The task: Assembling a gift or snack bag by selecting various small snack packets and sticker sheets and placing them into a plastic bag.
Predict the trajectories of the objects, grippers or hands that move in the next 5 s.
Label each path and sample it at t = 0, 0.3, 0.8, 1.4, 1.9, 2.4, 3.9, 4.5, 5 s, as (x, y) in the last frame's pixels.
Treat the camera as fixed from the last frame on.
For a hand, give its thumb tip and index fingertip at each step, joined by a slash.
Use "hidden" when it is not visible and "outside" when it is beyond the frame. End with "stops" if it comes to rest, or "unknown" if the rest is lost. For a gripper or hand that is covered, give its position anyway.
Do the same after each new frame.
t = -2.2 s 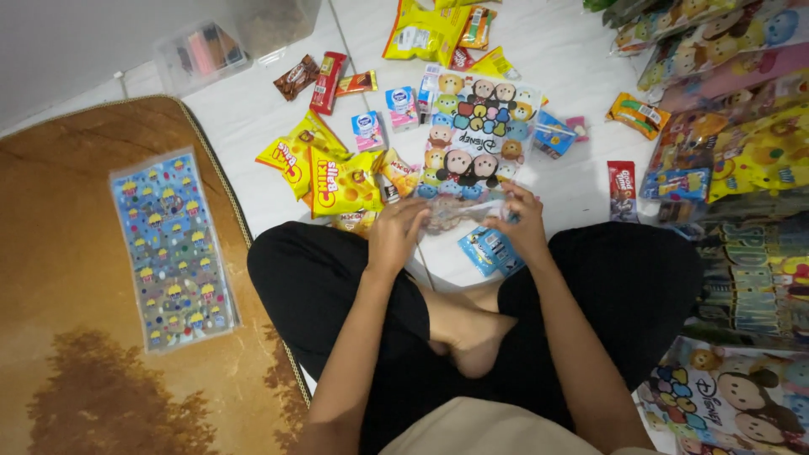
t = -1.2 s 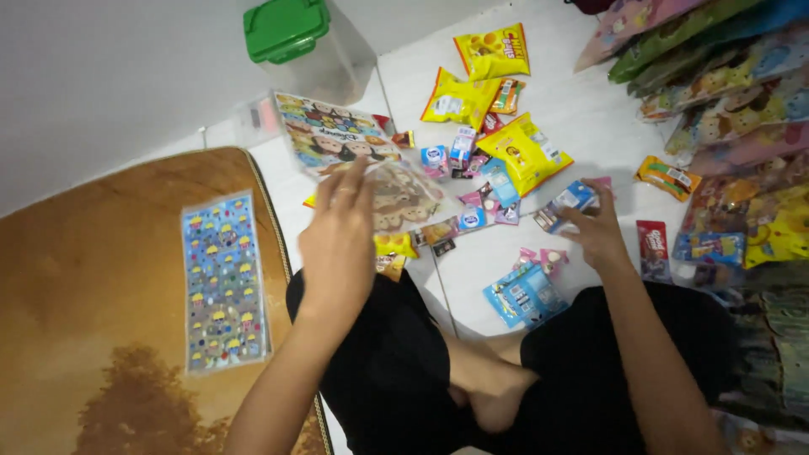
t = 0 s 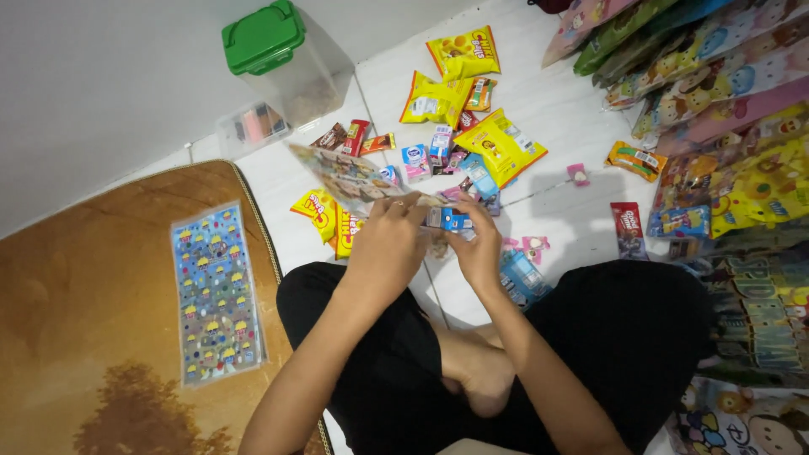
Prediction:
Disney Tsum Tsum plastic bag: (356, 179) (376, 183) (365, 188) (409, 219) (393, 186) (405, 210) (455, 240) (419, 246) (398, 255)
blue milk carton: (447, 220) (460, 218) (453, 216) (419, 236) hidden hidden (446, 241) (426, 245) (427, 239)
red cookie packet: (628, 230) (628, 230) (628, 230) (628, 230) (628, 230) hidden (604, 205) (441, 265) (429, 248)
left hand: (416, 240)/(426, 207) (404, 245)/(422, 224) (383, 213)/(398, 215) (360, 203)/(385, 188) (311, 150)/(337, 130) (336, 174)/(358, 143) (355, 282)/(407, 259) (370, 302)/(399, 265) (362, 303)/(384, 278)
right hand: (442, 230)/(451, 208) (438, 229)/(457, 200) (443, 232)/(457, 198) (476, 221)/(447, 195) (505, 153)/(451, 140) (528, 169)/(474, 159) (596, 205)/(611, 207) (473, 264)/(457, 268) (419, 298)/(407, 271)

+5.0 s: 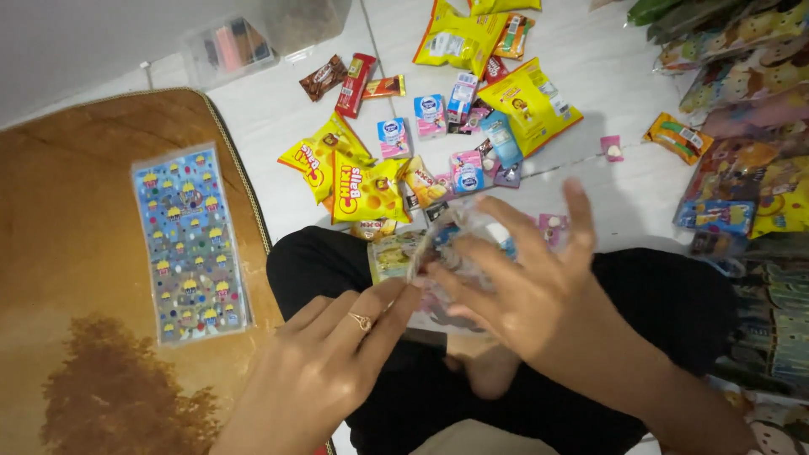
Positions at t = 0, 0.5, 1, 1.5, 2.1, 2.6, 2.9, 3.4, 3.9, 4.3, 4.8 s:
Disney Tsum Tsum plastic bag: (430, 259) (470, 275) (473, 266) (448, 271) (432, 288) (429, 286) (432, 287) (426, 285) (412, 265) (415, 297) (415, 275)
blue milk carton: (461, 235) (464, 228) (450, 231) (436, 233) (422, 226) (438, 224) (439, 225) (418, 221) (415, 237) (413, 240) hidden
red cookie packet: (468, 267) (450, 249) (456, 239) (438, 245) (417, 252) (425, 249) (428, 248) (414, 247) (406, 258) (403, 262) (414, 247)
orange snack packet: (678, 138) (670, 129) (635, 159) (547, 345) hidden hidden hidden hidden hidden hidden hidden
left hand: (382, 318)/(410, 288) (387, 333)/(417, 289) (409, 292)/(434, 274) (382, 325)/(408, 295) (360, 337)/(386, 301) (372, 358)/(386, 302) (373, 333)/(390, 301) (355, 339)/(386, 299) (345, 332)/(369, 300) (331, 336)/(360, 303) (347, 324)/(371, 298)
right hand: (447, 306)/(435, 275) (685, 134)/(696, 90) (622, 166)/(653, 155) (588, 360)/(566, 297) (616, 185)/(593, 156) (535, 197)/(535, 184) (493, 158)/(482, 140) (510, 171)/(504, 161) (491, 334)/(425, 321) (606, 160)/(567, 141) (534, 83)/(519, 75)

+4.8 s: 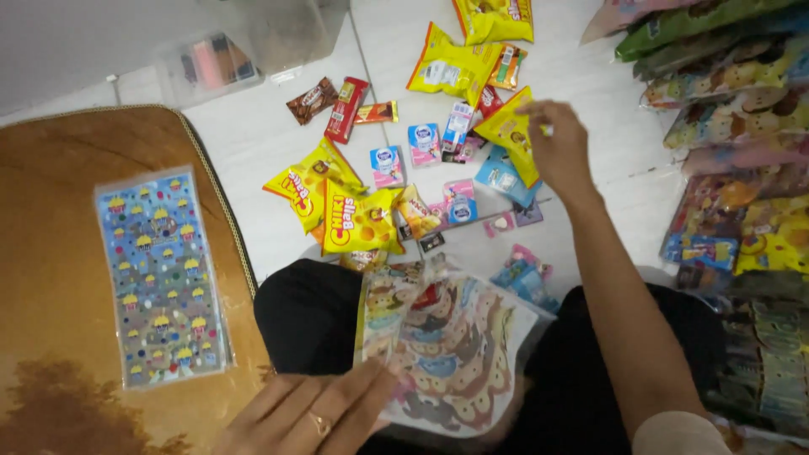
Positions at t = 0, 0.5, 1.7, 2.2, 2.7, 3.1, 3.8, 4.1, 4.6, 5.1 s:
Disney Tsum Tsum plastic bag: (440, 344) (437, 349) (478, 377) (498, 422) (475, 439) (481, 412) (474, 313) (488, 331) (459, 380) (418, 430)
blue milk carton: hidden hidden hidden (482, 348) (488, 340) (492, 335) (489, 329) (487, 327) (485, 324) hidden
red cookie packet: (426, 298) hidden hidden (458, 368) (462, 365) (465, 363) (464, 307) (471, 304) (457, 353) hidden
light blue snack pouch: (525, 281) hidden hidden (796, 303) (453, 378) (458, 357) hidden hidden hidden hidden
yellow Chiki Balls bag: (512, 130) (512, 130) (512, 130) (512, 130) (512, 130) (512, 130) (526, 123) (536, 104) (696, 208) (523, 338)
left hand: (370, 403)/(393, 370) (379, 422)/(396, 387) (409, 416)/(424, 385) (407, 411)/(430, 383) (408, 406)/(419, 369) (406, 399)/(415, 356) (378, 344)/(397, 308) (379, 352)/(400, 315) (399, 375)/(405, 334) (368, 372)/(362, 359)
right hand: (535, 122)/(521, 113) (474, 266)/(471, 262) (551, 270)/(555, 257) (794, 353)/outside (501, 365)/(483, 372) (695, 210)/(662, 145) (512, 133)/(509, 112) (546, 126)/(551, 102) (744, 252)/(716, 166) (547, 352)/(560, 288)

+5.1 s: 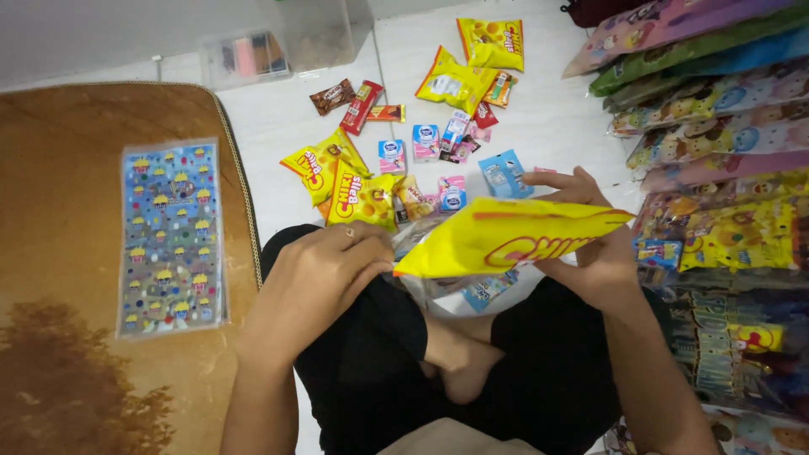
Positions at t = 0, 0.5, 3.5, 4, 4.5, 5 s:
Disney Tsum Tsum plastic bag: (436, 272) (461, 244) (649, 227) (692, 202) stops
yellow Chiki Balls bag: (512, 236) (437, 249) hidden hidden hidden hidden
clear cupcake-print plastic bag: (172, 236) (172, 236) (252, 173) (467, 211) (470, 212) (474, 203)
left hand: (390, 265)/(385, 257) (392, 256)/(386, 251) (333, 172)/(336, 173) (419, 245)/(415, 244) (419, 230)/(421, 229) (435, 224)/(432, 216)
right hand: (529, 251)/(541, 203) (509, 298)/(521, 188) (616, 271)/(625, 267) (575, 235)/(603, 199) (508, 283)/(509, 242) (499, 257)/(505, 258)

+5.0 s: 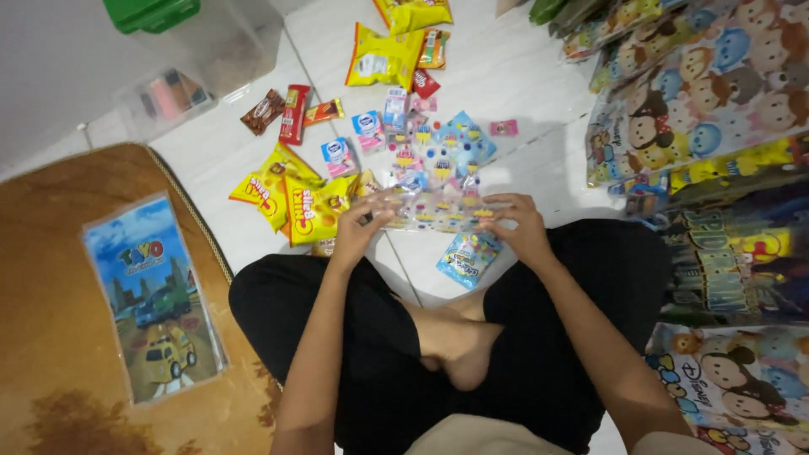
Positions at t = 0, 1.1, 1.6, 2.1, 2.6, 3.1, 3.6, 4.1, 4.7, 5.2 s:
clear cupcake-print plastic bag: (436, 179) (465, 193) (468, 187) (473, 182) (478, 178) (475, 186) (405, 207) (399, 197) (425, 200) (437, 207)
pink and blue milk carton: (406, 177) (406, 177) (412, 181) (348, 156) (441, 225) (406, 224) (363, 208) (361, 202) (377, 221) hidden
left hand: (403, 213)/(398, 204) (420, 243)/(438, 212) (401, 197)/(417, 161) (344, 162)/(333, 155) (434, 244)/(437, 202) (401, 246)/(400, 207) (360, 234)/(353, 195) (359, 236)/(345, 188) (364, 232)/(365, 229) (346, 234)/(346, 236)
right hand: (481, 225)/(488, 224) (503, 237)/(517, 246) (501, 232)/(518, 239) (500, 227)/(517, 234) (497, 231)/(513, 236) (485, 219)/(475, 210) (422, 186)/(409, 179) (428, 173)/(420, 172) (462, 164)/(456, 165) (503, 144)/(493, 151)

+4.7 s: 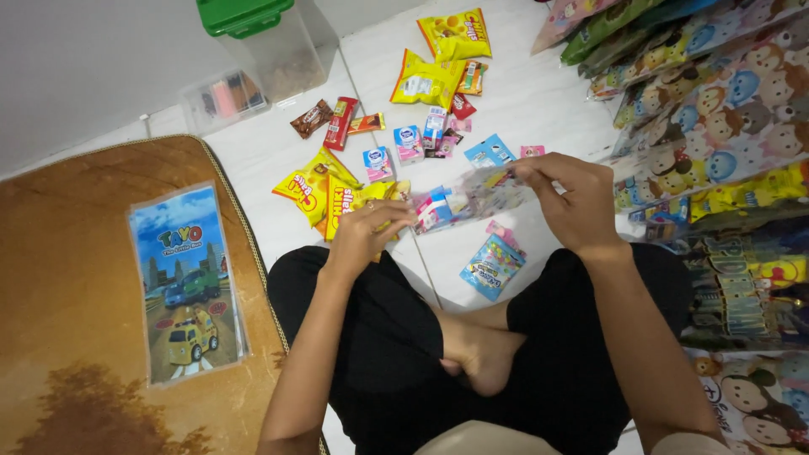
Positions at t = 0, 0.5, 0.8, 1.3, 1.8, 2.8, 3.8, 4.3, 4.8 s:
clear cupcake-print plastic bag: (478, 196) (491, 200) (501, 189) (506, 177) (508, 182) (537, 184) (524, 176) (536, 183) (519, 180)
pink and blue milk carton: (434, 210) hidden hidden hidden hidden hidden hidden hidden (503, 192)
yellow and white snack packet: (407, 205) (407, 205) (407, 205) (407, 205) (404, 201) (511, 173) hidden hidden hidden
left hand: (413, 224)/(415, 221) (405, 219)/(404, 220) (406, 206)/(406, 208) (374, 178)/(370, 156) (403, 207)/(406, 208) (498, 176)/(496, 167) (391, 216)/(412, 191) (377, 158)/(378, 131) (359, 152)/(365, 120)
right hand: (519, 163)/(512, 164) (555, 149)/(545, 156) (552, 150)/(545, 159) (564, 149)/(561, 147) (558, 150)/(563, 147) (568, 156)/(566, 150) (595, 144)/(595, 143) (604, 155)/(602, 156) (596, 157)/(595, 151)

